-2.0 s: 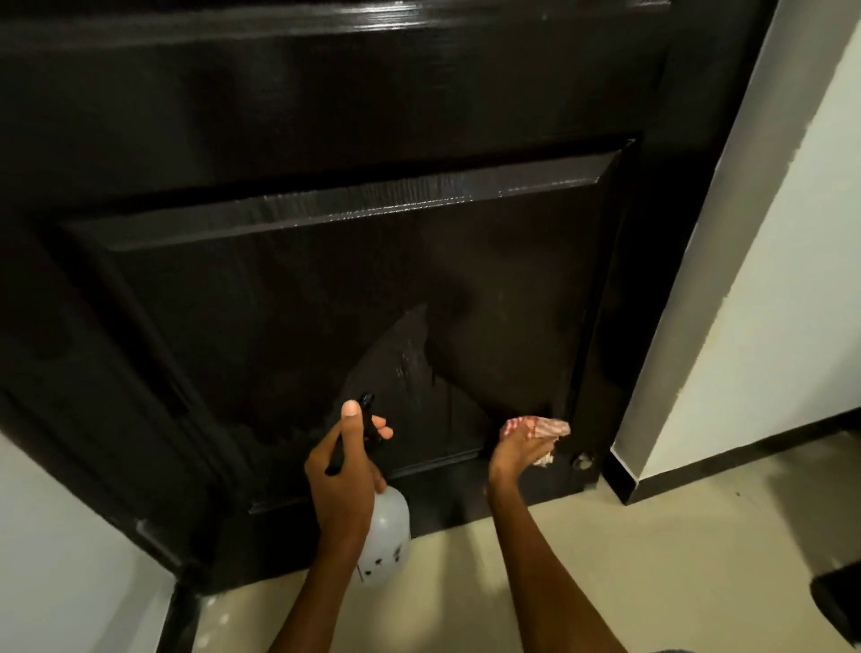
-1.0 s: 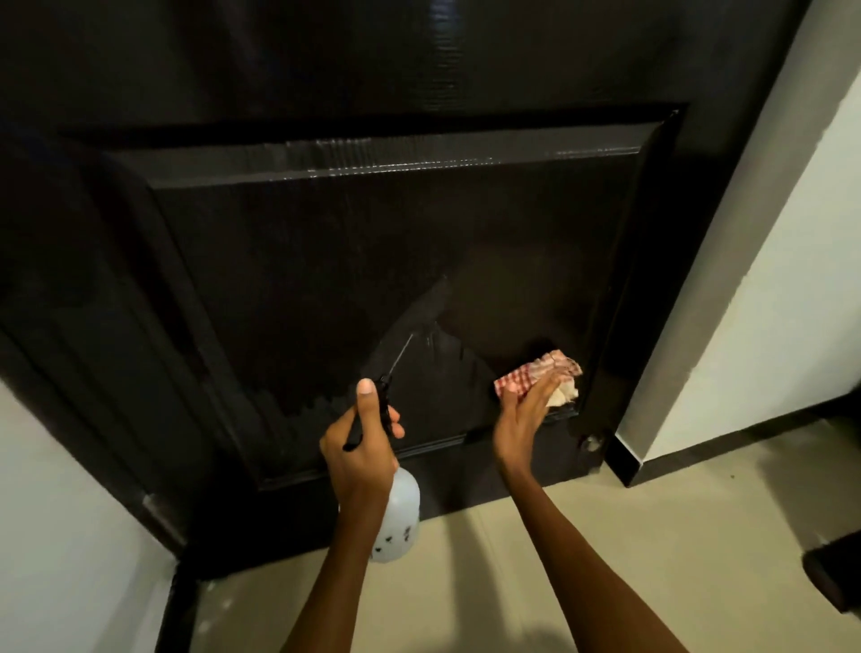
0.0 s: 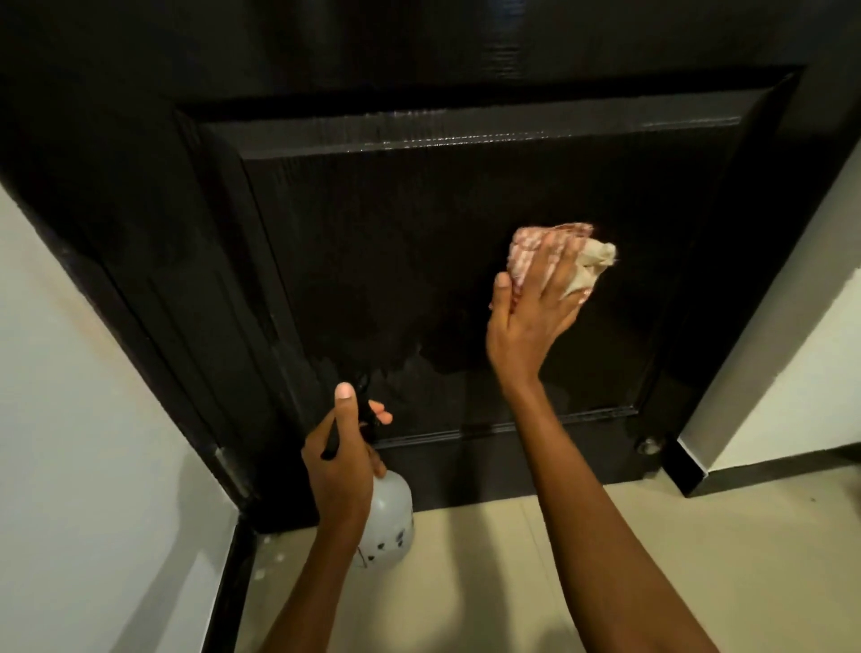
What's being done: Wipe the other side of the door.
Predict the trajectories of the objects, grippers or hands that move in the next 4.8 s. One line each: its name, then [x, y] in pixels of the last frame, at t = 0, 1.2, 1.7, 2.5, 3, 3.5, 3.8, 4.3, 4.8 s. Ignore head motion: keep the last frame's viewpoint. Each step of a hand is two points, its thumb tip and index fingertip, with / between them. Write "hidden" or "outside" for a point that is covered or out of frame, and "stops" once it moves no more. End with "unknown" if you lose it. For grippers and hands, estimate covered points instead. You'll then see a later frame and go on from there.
pink checked cloth: [557, 261] [404, 435] [571, 420] [381, 394] [305, 323] [330, 405] [343, 431] [379, 444] [289, 296]
white spray bottle with black trigger: [379, 501] [382, 537] [337, 564] [309, 532] [276, 520] [253, 541] [250, 574] [254, 650] [185, 590]
left hand: [338, 388]/[381, 410] [343, 434]/[370, 462] [296, 452]/[336, 467] [258, 424]/[306, 437] [202, 416]/[261, 423] [213, 421]/[260, 432] [202, 446]/[257, 456] [204, 490]/[264, 497] [69, 436]/[173, 447]
right hand: [507, 271]/[551, 241] [410, 473]/[383, 444] [542, 413]/[584, 408] [389, 422]/[354, 401] [324, 352]/[272, 319] [348, 435]/[307, 414] [367, 460]/[332, 451] [417, 468]/[375, 464] [318, 335]/[248, 306]

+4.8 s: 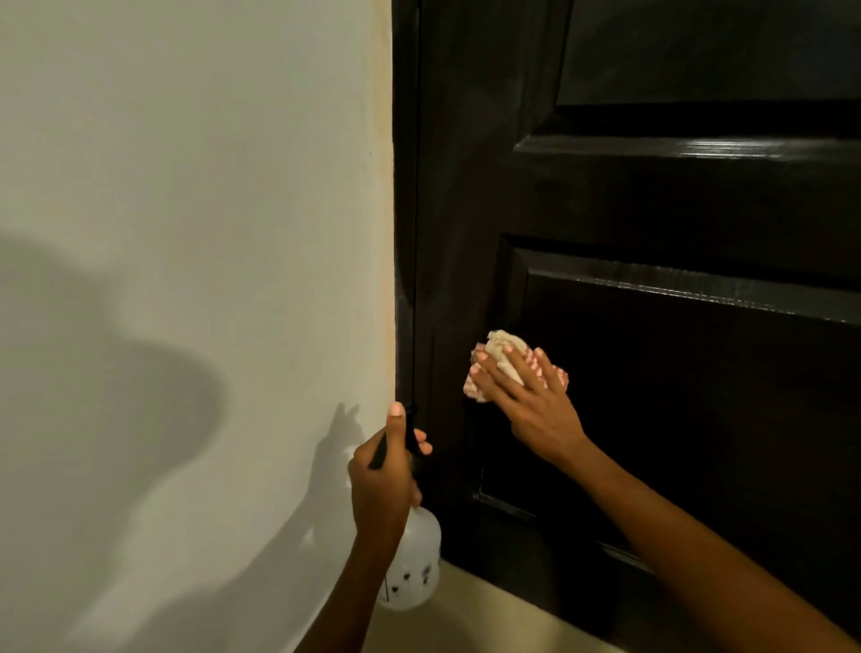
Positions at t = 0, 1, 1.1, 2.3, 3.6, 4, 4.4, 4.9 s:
pink checked cloth: [511, 366] [434, 368] [437, 423] [440, 511] [505, 578] [455, 531] [433, 483] [436, 515]
white spray bottle with black trigger: [408, 537] [379, 547] [378, 553] [382, 622] outside outside outside outside
left hand: [392, 412]/[422, 442] [361, 418]/[394, 444] [360, 426]/[393, 452] [367, 517]/[394, 533] [355, 561]/[382, 582] [363, 556]/[391, 576] [335, 551]/[367, 571] [337, 561]/[369, 582]
right hand: [521, 402]/[482, 364] [433, 405]/[410, 366] [442, 458]/[412, 428] [472, 545]/[451, 528] [538, 622]/[504, 592] [470, 564]/[442, 536] [438, 515]/[416, 477] [447, 543]/[421, 511]

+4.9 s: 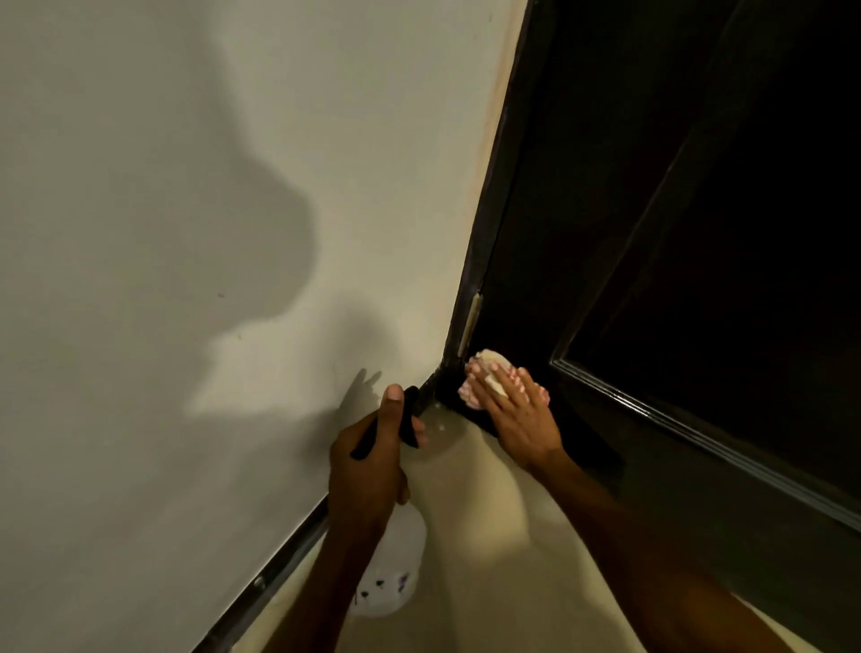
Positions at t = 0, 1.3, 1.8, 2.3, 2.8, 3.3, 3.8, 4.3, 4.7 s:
pink checked cloth: [496, 381] [592, 420] [606, 416] [590, 352] [583, 383] [689, 439] [594, 368] [591, 400] [712, 466]
white spray bottle with black trigger: [389, 539] [493, 542] [504, 528] [500, 500] [484, 520] [520, 545] [489, 518] [507, 535] [544, 560]
left hand: [388, 389]/[424, 427] [492, 419]/[507, 451] [512, 398]/[530, 437] [497, 373]/[513, 400] [496, 389]/[512, 418] [548, 410]/[554, 443] [513, 384]/[524, 418] [543, 394]/[550, 431] [580, 412]/[590, 458]
right hand: [505, 414]/[479, 372] [598, 460]/[577, 410] [601, 466]/[584, 404] [590, 389]/[569, 336] [576, 430]/[563, 379] [697, 486]/[670, 425] [586, 401]/[576, 348] [587, 439]/[568, 389] [692, 510]/[706, 449]

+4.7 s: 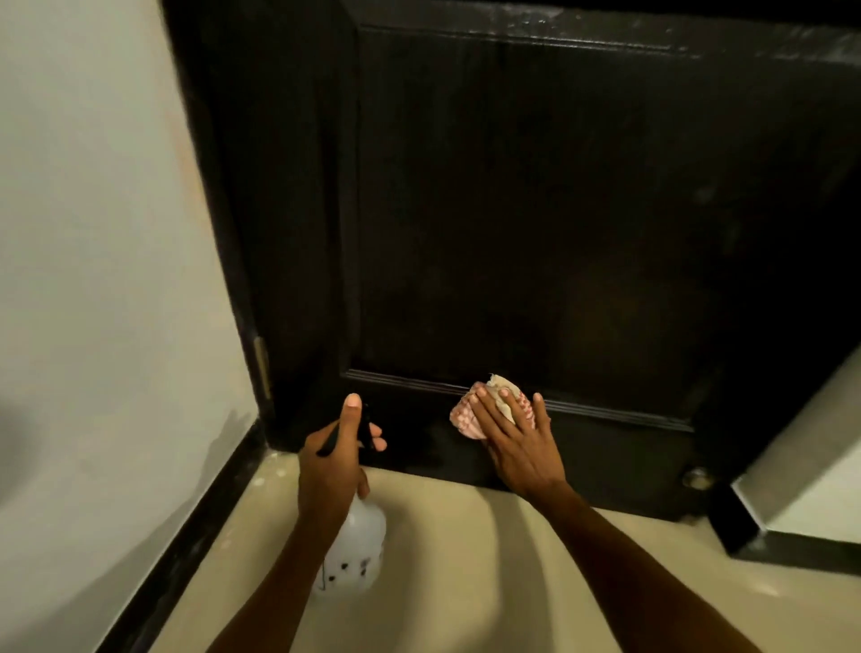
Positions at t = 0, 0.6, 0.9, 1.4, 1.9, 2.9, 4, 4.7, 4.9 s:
pink checked cloth: [492, 408] [652, 436] [550, 420] [696, 444] [731, 407] [690, 481] [660, 478] [707, 511] [711, 513]
white spray bottle with black trigger: [351, 528] [443, 517] [418, 523] [546, 516] [591, 477] [588, 487] [508, 533] [558, 548] [561, 550]
left hand: [349, 399]/[376, 433] [459, 399]/[474, 437] [437, 407]/[452, 440] [571, 395]/[586, 445] [634, 350]/[642, 407] [633, 361]/[642, 417] [523, 430]/[534, 469] [583, 444]/[593, 485] [586, 449]/[595, 488]
right hand: [493, 447]/[483, 397] [614, 429]/[668, 426] [514, 430]/[556, 405] [671, 443]/[714, 425] [703, 404]/[761, 392] [697, 471]/[716, 467] [655, 470]/[693, 478] [735, 497]/[720, 488] [716, 500]/[737, 505]

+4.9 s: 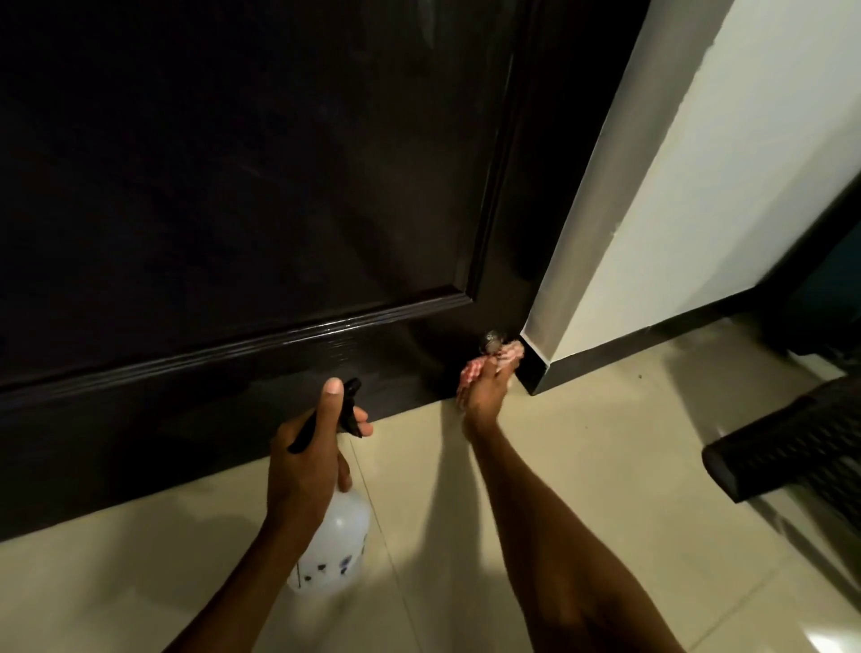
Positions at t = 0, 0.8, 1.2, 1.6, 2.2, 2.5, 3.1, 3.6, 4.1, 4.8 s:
pink checked cloth: [491, 366] [494, 372] [484, 368] [403, 368] [385, 385] [390, 392] [396, 393] [340, 417] [185, 447] [225, 416]
white spray bottle with black trigger: [332, 522] [296, 546] [313, 539] [201, 594] outside outside outside outside outside outside
left hand: [327, 383]/[362, 418] [291, 397]/[328, 429] [308, 391]/[346, 427] [182, 426]/[237, 463] [26, 513]/[110, 534] [41, 503]/[130, 522] [38, 543]/[120, 553] [73, 522]/[155, 537] outside/[21, 600] outside/[31, 576]
right hand: [491, 354]/[508, 348] [513, 358]/[505, 358] [498, 362]/[492, 361] [380, 372]/[408, 352] [359, 406]/[393, 372] [366, 394]/[401, 391] [395, 403]/[409, 395] [337, 421]/[366, 412] [178, 489]/[155, 439] [190, 456]/[199, 406]

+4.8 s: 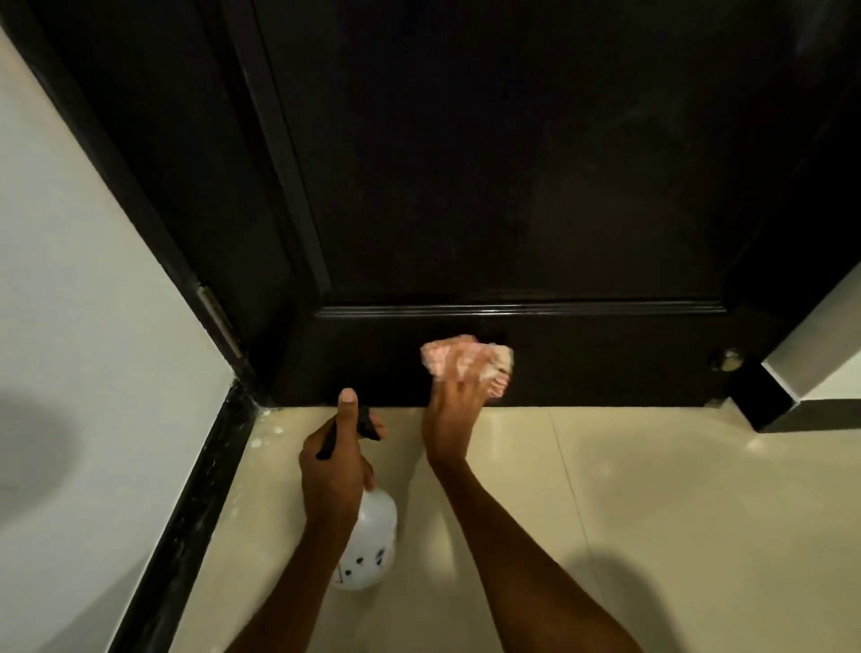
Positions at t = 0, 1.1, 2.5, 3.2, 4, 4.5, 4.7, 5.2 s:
pink checked cloth: [470, 364] [421, 381] [630, 336] outside hidden hidden hidden hidden
white spray bottle with black trigger: [365, 521] [373, 511] [413, 443] hidden hidden hidden hidden hidden
left hand: [344, 399]/[377, 424] [346, 402]/[381, 425] [400, 290]/[437, 332] unknown
right hand: [441, 386]/[454, 351] [447, 421]/[413, 408] [612, 385]/[601, 325] outside unknown

